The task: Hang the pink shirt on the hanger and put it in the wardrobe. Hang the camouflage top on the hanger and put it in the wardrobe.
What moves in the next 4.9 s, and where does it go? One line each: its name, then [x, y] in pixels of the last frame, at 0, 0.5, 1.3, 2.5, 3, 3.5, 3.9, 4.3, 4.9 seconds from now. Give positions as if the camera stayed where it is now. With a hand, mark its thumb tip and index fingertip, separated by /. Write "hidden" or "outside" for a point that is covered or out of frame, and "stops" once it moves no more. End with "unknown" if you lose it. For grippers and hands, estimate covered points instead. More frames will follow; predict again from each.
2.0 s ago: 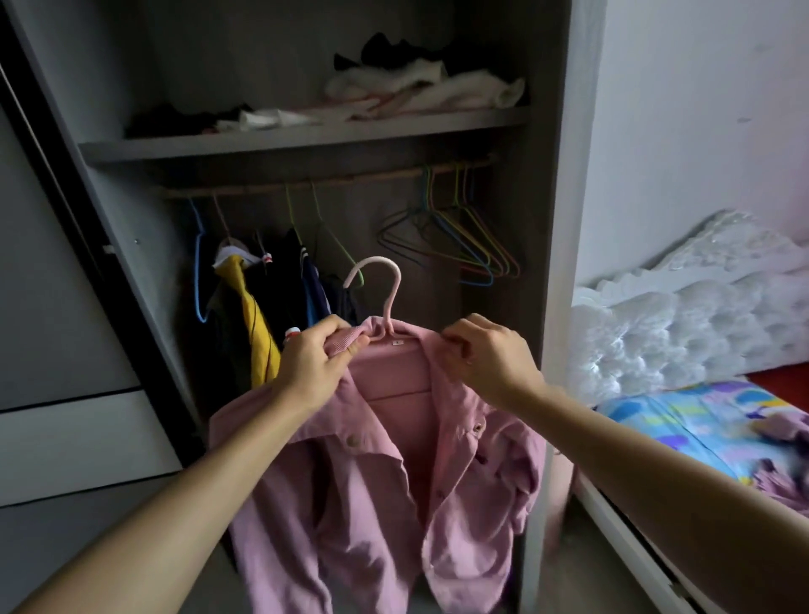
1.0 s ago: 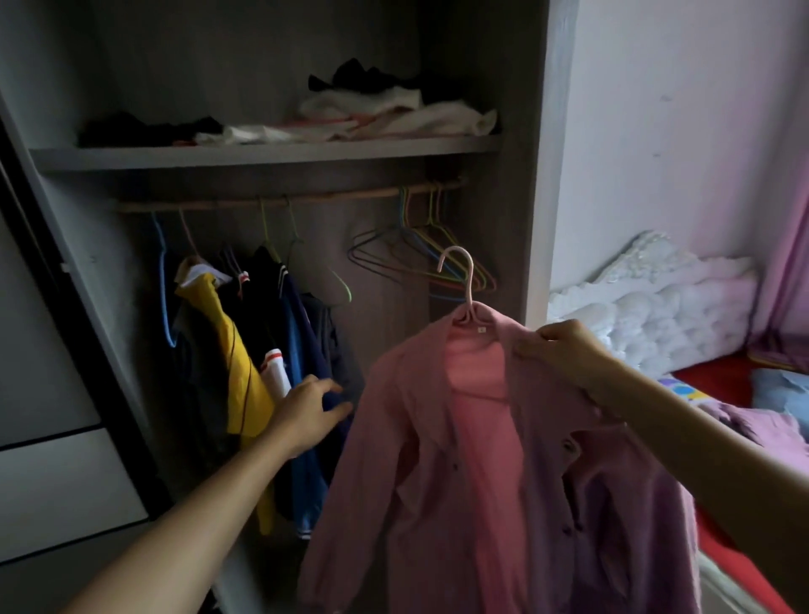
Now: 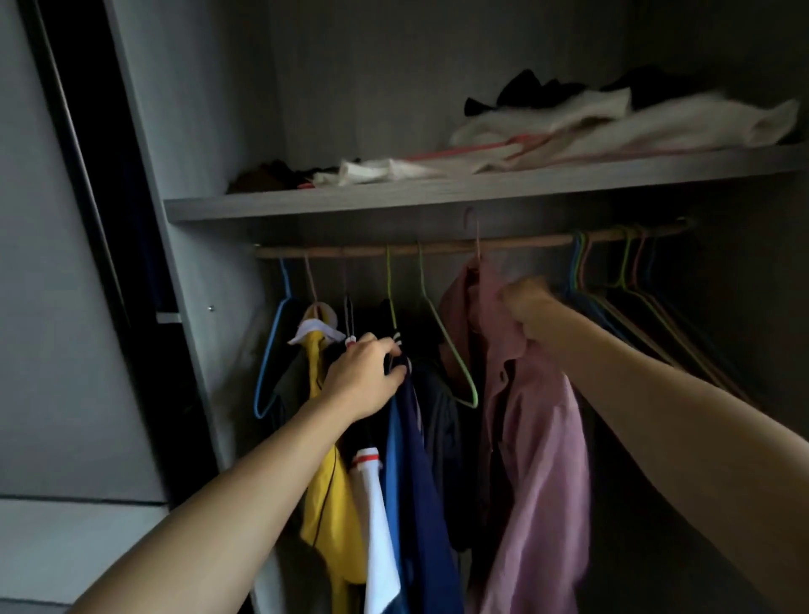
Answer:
pink shirt: [525, 437] [501, 478] [501, 478] [501, 478] hidden hidden hidden hidden hidden
pink hanger: [478, 257] [462, 278] [462, 278] hidden hidden hidden hidden hidden hidden
blue hanger: [575, 301] [575, 301] [581, 322] outside hidden hidden hidden hidden hidden
left hand: [405, 362]/[400, 351] [414, 328]/[417, 328] [516, 359]/[506, 354] outside unknown
right hand: [508, 291]/[506, 291] [506, 319]/[513, 338] [641, 354]/[645, 350] outside unknown

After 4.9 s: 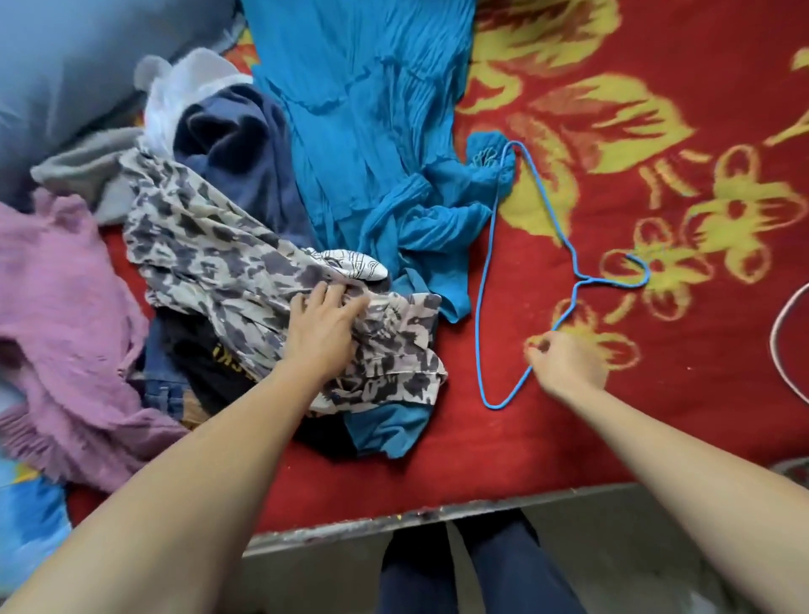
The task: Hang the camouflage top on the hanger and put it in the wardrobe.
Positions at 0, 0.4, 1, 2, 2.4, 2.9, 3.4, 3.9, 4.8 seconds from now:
blue hanger: [556, 281] [548, 281] [548, 281] [548, 281] [548, 281] [548, 281] [548, 281] [548, 281] [562, 262]
camouflage top: [284, 297] [277, 303] [290, 307] [178, 362] outside hidden outside [324, 477] [369, 410]
left hand: [349, 328]/[364, 290] [243, 288]/[239, 324] [304, 296]/[293, 253] [42, 483]/[34, 490] unknown
right hand: [531, 350]/[536, 351] [395, 353]/[393, 357] [385, 307]/[401, 318] [258, 344]/[273, 350] unknown

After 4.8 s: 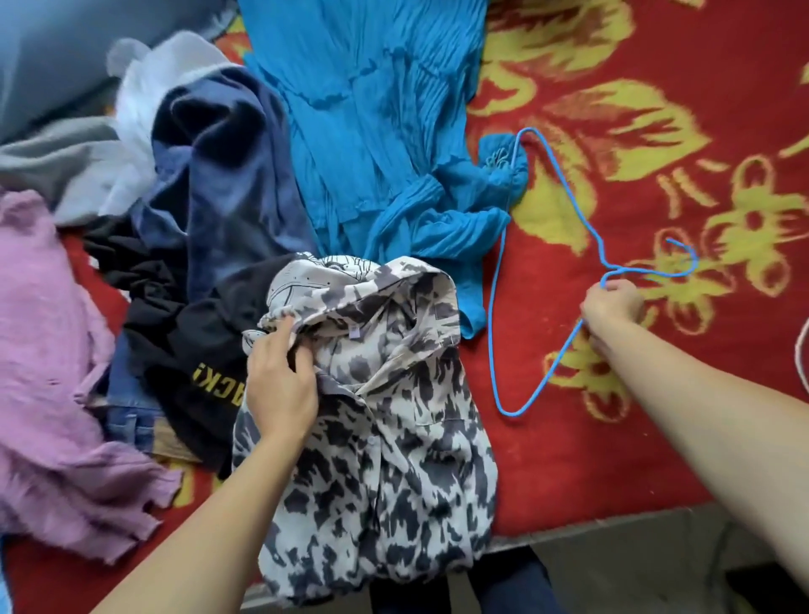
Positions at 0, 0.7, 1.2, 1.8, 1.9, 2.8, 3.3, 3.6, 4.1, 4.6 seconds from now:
blue hanger: [582, 272] [477, 236] [323, 336] [307, 313] [316, 315] [227, 324] [266, 309] [274, 312] [274, 270] [124, 188]
camouflage top: [373, 437] [350, 450] [323, 489] [341, 462] [339, 465] [316, 466] [325, 471] [327, 475] [316, 460] [221, 505]
left hand: [298, 346]/[288, 318] [205, 292]/[220, 312] [246, 307]/[256, 322] [271, 337]/[255, 316] [288, 324]/[272, 308] [210, 301]/[219, 324] [279, 307]/[268, 282] [227, 330]/[243, 309] [217, 285]/[222, 264] [53, 221]/[68, 256]
right hand: [590, 294]/[583, 288] [488, 179]/[484, 219] [297, 323]/[335, 342] [412, 301]/[430, 279] [405, 326]/[414, 310] [468, 291]/[464, 291] [412, 269]/[413, 271] [331, 308]/[345, 300] [321, 266]/[339, 273] [372, 162]/[350, 117]

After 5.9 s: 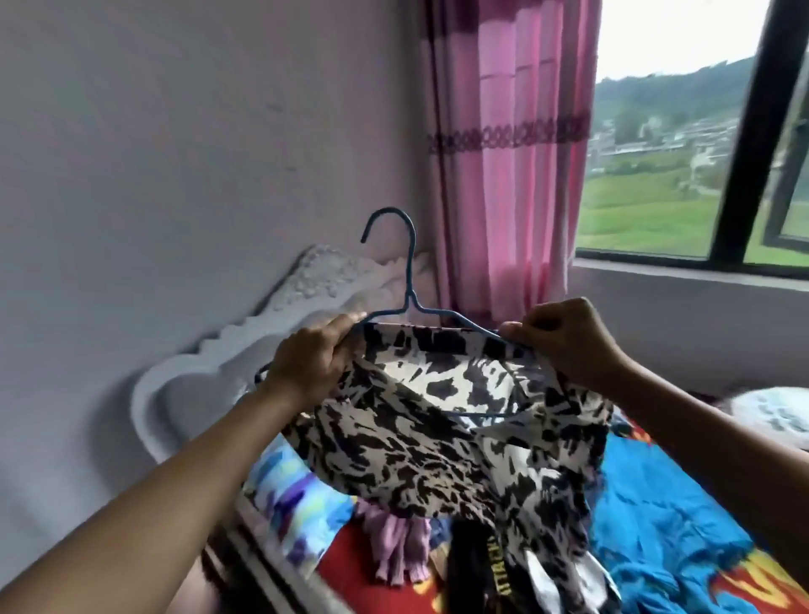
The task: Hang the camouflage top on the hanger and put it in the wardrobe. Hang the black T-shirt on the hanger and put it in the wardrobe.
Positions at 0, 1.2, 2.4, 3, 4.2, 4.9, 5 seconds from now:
blue hanger: [411, 317] hidden outside outside hidden hidden hidden
camouflage top: [474, 456] outside outside outside outside hidden hidden
right hand: [503, 326]/[513, 340] outside outside outside outside outside outside

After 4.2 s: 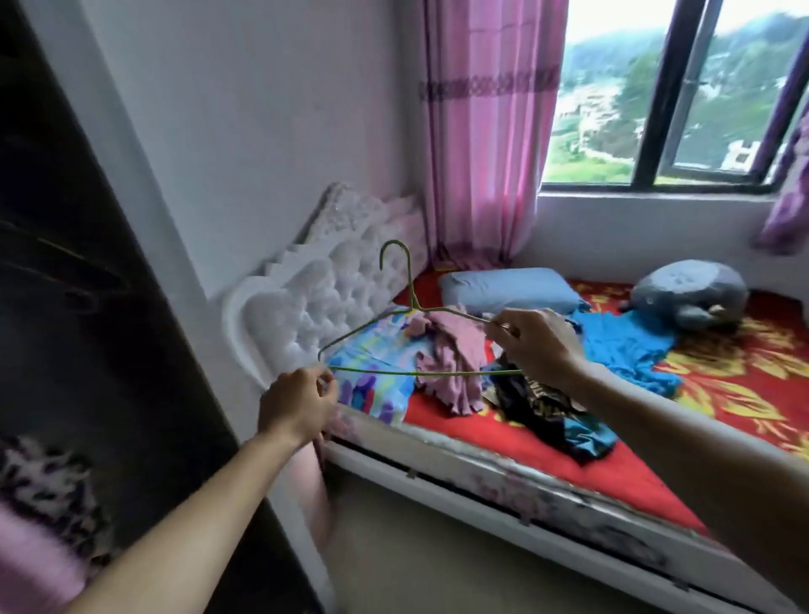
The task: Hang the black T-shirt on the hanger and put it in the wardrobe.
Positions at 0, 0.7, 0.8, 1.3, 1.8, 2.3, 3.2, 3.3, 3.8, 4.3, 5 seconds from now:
green hanger: [415, 329] [673, 328] [692, 337] [714, 362] [703, 420] [688, 432] stops
black printed T-shirt: [546, 405] [546, 405] [546, 405] [546, 405] [537, 399] [535, 415] [564, 429] [564, 421] [550, 417] [557, 431] [551, 434]
left hand: [334, 379]/[328, 387] [549, 341]/[545, 346] [561, 343]/[557, 347] [589, 351]/[586, 354] [594, 384]/[586, 376] [581, 391]/[580, 391] [546, 359]/[548, 361] [538, 349]/[537, 355] [544, 367]/[540, 367] [563, 373]/[565, 374] [524, 391]/[511, 390]
right hand: [485, 328]/[491, 330] [713, 342]/[714, 349] [730, 349]/[730, 358] [735, 377]/[729, 384] [713, 433]/[704, 439] [636, 390]/[637, 392] [631, 422]/[639, 426] [628, 403]/[629, 404] [594, 388]/[591, 382] [640, 421]/[639, 420] [567, 380]/[564, 379]

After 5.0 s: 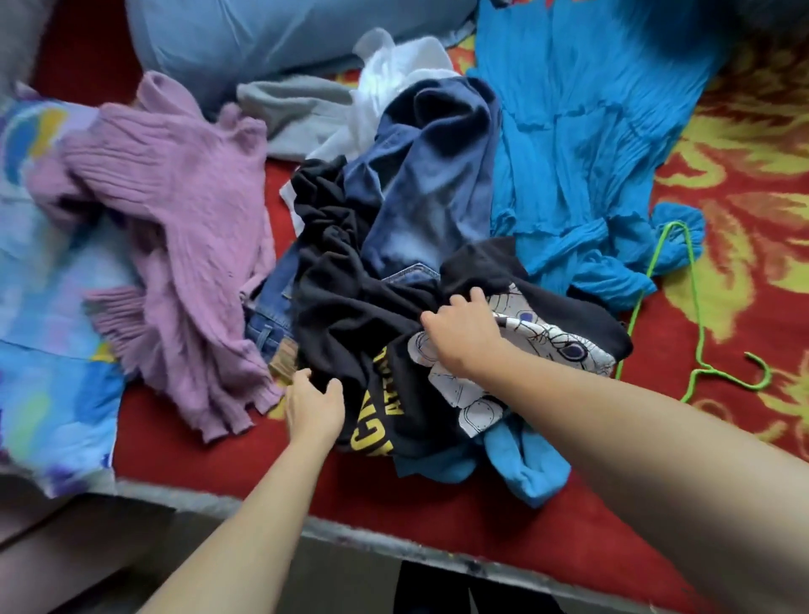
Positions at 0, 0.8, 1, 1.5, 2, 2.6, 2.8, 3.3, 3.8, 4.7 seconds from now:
black printed T-shirt: [423, 354] [499, 330] [491, 329] [498, 330] [513, 325] [356, 472] hidden hidden hidden [478, 434]
left hand: [332, 382]/[307, 374] [421, 400]/[413, 409] [340, 371]/[345, 360] [430, 385]/[415, 390] [388, 373]/[370, 382] unknown
right hand: [431, 331]/[426, 313] [454, 303]/[443, 266] [555, 246]/[560, 258] [524, 290]/[512, 250] [603, 241]/[596, 252] unknown

